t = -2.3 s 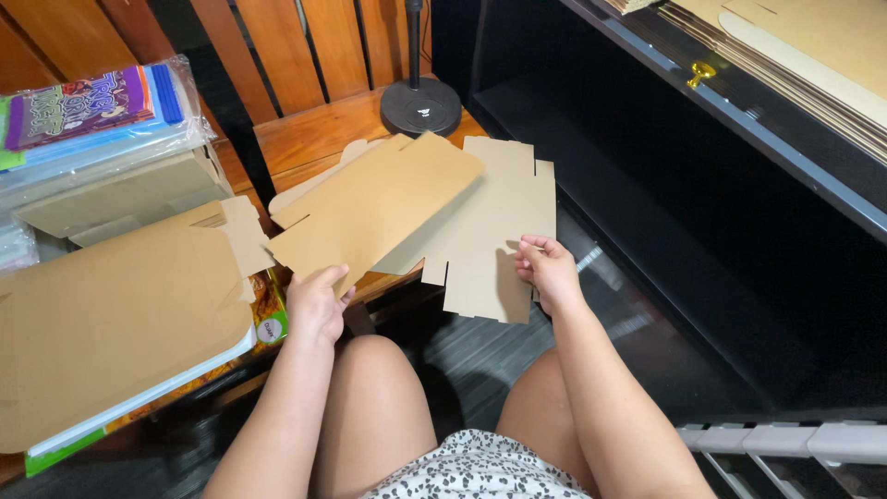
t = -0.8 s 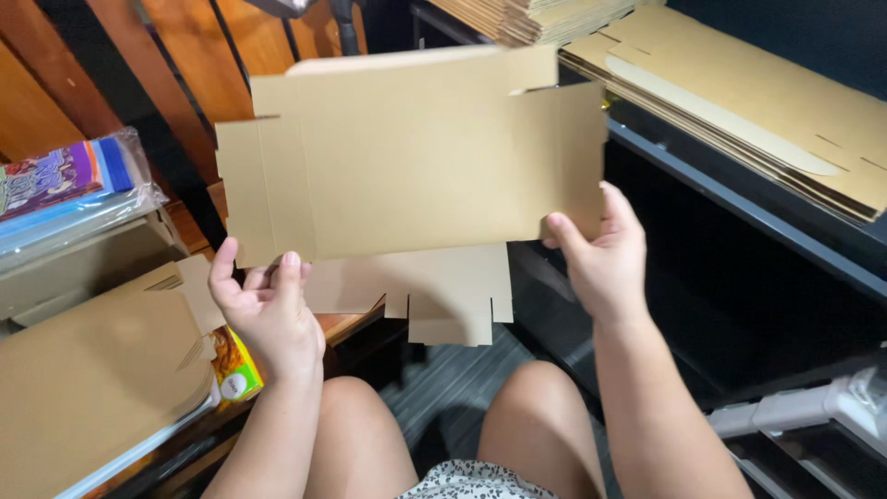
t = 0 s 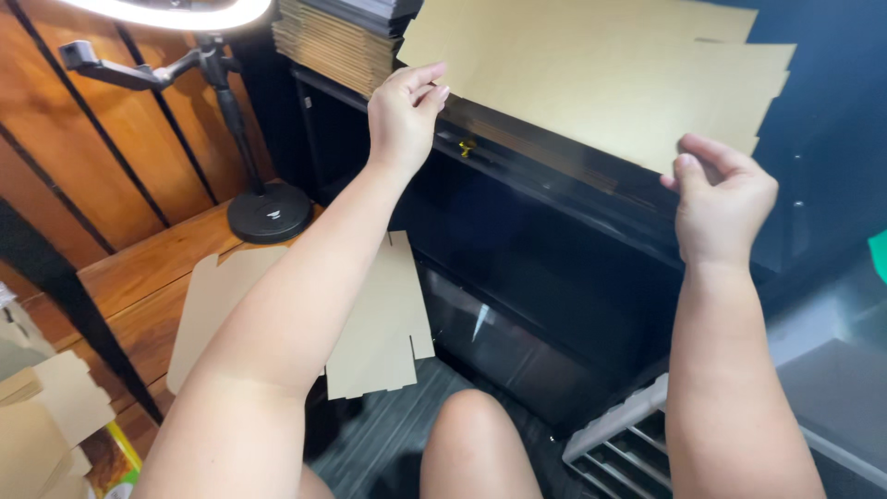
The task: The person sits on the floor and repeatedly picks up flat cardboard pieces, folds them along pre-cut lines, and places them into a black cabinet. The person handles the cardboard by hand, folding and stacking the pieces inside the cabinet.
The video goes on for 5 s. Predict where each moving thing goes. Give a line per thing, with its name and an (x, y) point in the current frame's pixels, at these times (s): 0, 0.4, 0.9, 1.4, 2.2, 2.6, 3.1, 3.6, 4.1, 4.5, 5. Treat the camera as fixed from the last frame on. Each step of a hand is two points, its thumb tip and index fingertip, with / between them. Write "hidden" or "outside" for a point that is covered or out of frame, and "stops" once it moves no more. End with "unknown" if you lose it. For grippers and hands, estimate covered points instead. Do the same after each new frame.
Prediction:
brown die-cut cardboard box blank: (589, 72) (583, 108) (574, 121) (569, 125) (543, 124) stops
brown die-cut cardboard box blank: (353, 316) (353, 316) (353, 316) (353, 316) (353, 316) (353, 316) (353, 316) (353, 316) (312, 308) (323, 304) (314, 296)
left hand: (445, 88)/(445, 66) (454, 82)/(466, 69) (455, 100)/(470, 94) (457, 109)/(466, 105) (451, 113)/(448, 92) (329, 262)/(318, 249) (220, 340)/(214, 329) (215, 354)/(203, 342) (245, 345)/(205, 337) (251, 348)/(235, 339) (243, 339)/(241, 328)
right hand: (683, 155)/(683, 139) (643, 178)/(665, 155) (640, 189)/(658, 170) (633, 195)/(646, 180) (649, 189)/(694, 164) (539, 395)/(540, 408) (397, 382)/(469, 463) (471, 338)/(465, 349) (436, 328)/(445, 322) (434, 307)/(440, 307) (376, 276)/(375, 271)

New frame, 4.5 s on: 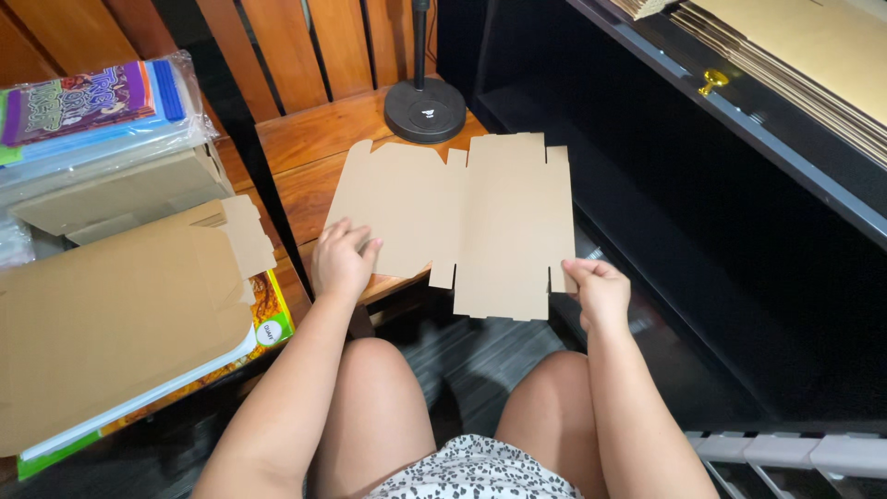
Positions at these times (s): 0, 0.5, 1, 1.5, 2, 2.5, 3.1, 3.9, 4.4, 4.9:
brown die-cut cardboard box blank: (455, 222) (455, 213) (416, 204) (412, 211) (439, 227) (452, 242) (411, 153) (387, 166) (433, 108) outside
left hand: (380, 243)/(368, 230) (376, 233)/(376, 222) (321, 211)/(345, 206) (323, 216)/(330, 206) (363, 207)/(346, 217) (407, 224)/(390, 213) (376, 194)/(356, 192) (331, 211)/(309, 214) (362, 192)/(290, 188) (746, 42)/outside
right hand: (565, 260)/(571, 262) (529, 212)/(528, 206) (448, 248)/(468, 227) (448, 268)/(452, 261) (502, 282)/(500, 269) (533, 266)/(531, 252) (488, 225)/(487, 224) (472, 218)/(483, 199) (560, 206)/(586, 175) outside

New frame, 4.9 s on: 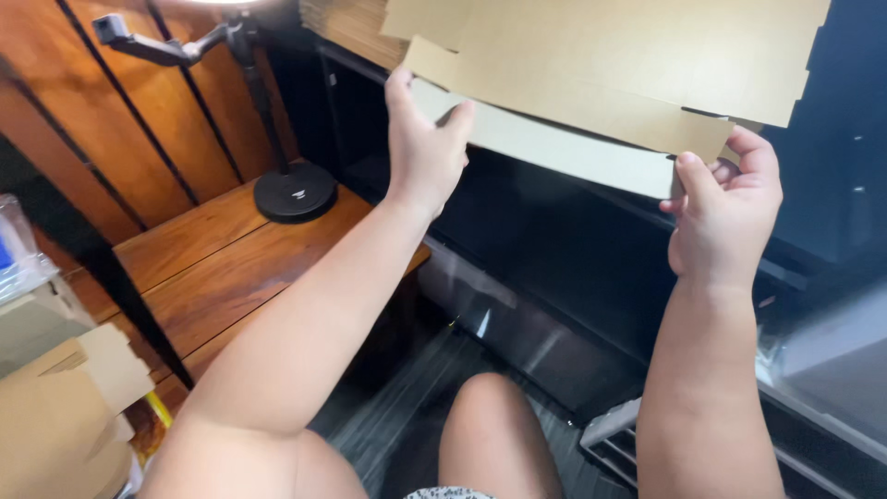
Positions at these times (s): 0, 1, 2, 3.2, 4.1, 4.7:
brown die-cut cardboard box blank: (603, 76) (607, 80) (618, 90) (619, 92) (617, 104) (617, 104)
left hand: (462, 103)/(420, 68) (518, 62)/(505, 38) (493, 80)/(508, 71) (499, 92)/(508, 83) (464, 141)/(465, 115) (273, 322)/(273, 314)
right hand: (685, 155)/(721, 134) (700, 131)/(695, 126) (678, 156)/(680, 149) (690, 165)/(690, 153) (741, 149)/(738, 143) (440, 340)/(441, 339)

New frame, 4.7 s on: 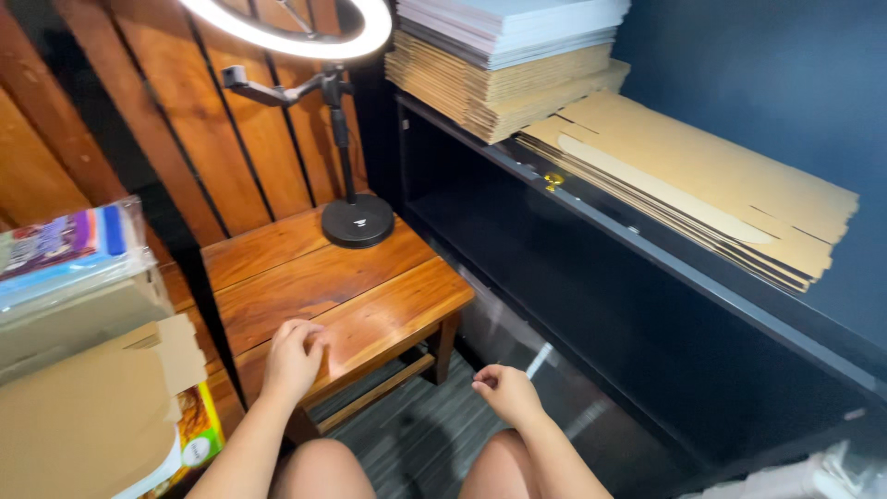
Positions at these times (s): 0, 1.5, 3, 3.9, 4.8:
bunch of brown cardboard box blanks: (86, 416) (86, 416) (56, 443) (43, 465) (303, 328)
left hand: (321, 338)/(322, 330) (316, 344)/(323, 334) outside outside (238, 330)/(210, 321)
right hand: (475, 384)/(476, 384) (493, 424)/(498, 426) (195, 355)/(214, 340) (183, 384)/(186, 360) (368, 404)/(382, 381)

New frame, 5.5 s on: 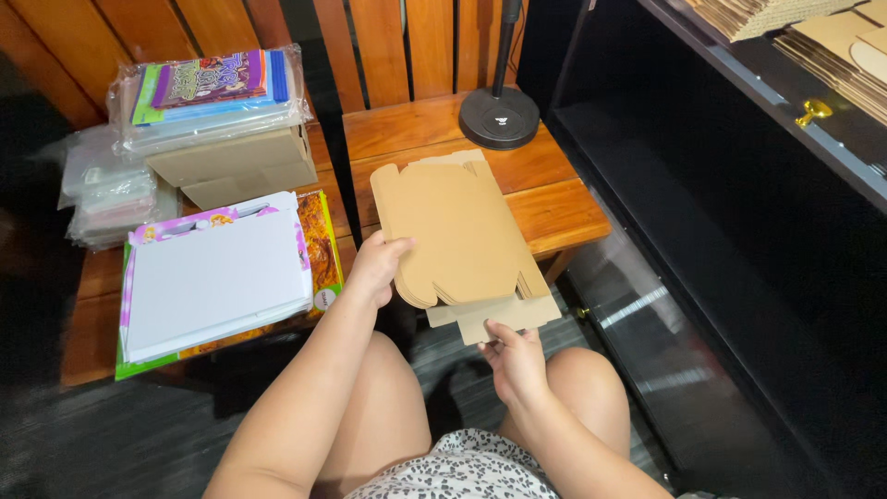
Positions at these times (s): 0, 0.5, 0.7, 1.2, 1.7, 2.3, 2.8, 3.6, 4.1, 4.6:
bunch of brown cardboard box blanks: (457, 238) (484, 242) (500, 240) (535, 253) (495, 228) (501, 234) (513, 230) (519, 229) stops
left hand: (420, 238)/(406, 230) (423, 271)/(451, 247) (459, 260)/(467, 259) (570, 181)/(566, 183) (486, 112)/(484, 115) (405, 171)/(392, 164) (434, 207)/(409, 184) (437, 205)/(430, 192) (432, 205)/(428, 194) (449, 209)/(431, 193)
right hand: (489, 323)/(506, 318) (548, 299)/(558, 303) (575, 292)/(580, 295) (586, 303)/(575, 304) (490, 318)/(495, 310) (595, 289)/(601, 285) (618, 276)/(621, 273) (621, 279)/(634, 277) (617, 288)/(633, 277) (614, 287)/(635, 281)

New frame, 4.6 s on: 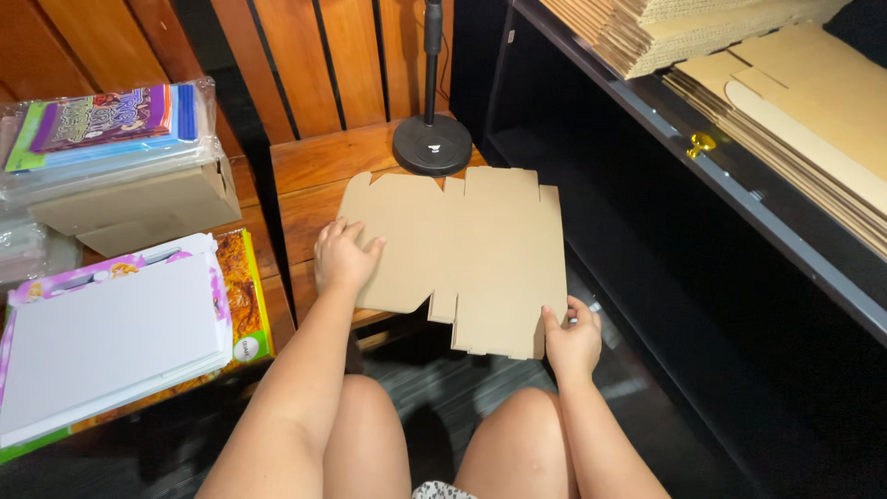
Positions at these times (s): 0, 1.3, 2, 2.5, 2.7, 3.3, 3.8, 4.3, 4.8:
left hand: (381, 241)/(362, 225) (433, 328)/(439, 283) (423, 322)/(432, 285) (431, 325)/(435, 286) (460, 342)/(462, 294) (466, 356)/(469, 289) stops
right hand: (548, 311)/(568, 303) (558, 324)/(567, 311) (568, 328)/(567, 321) (566, 322)/(570, 315) stops

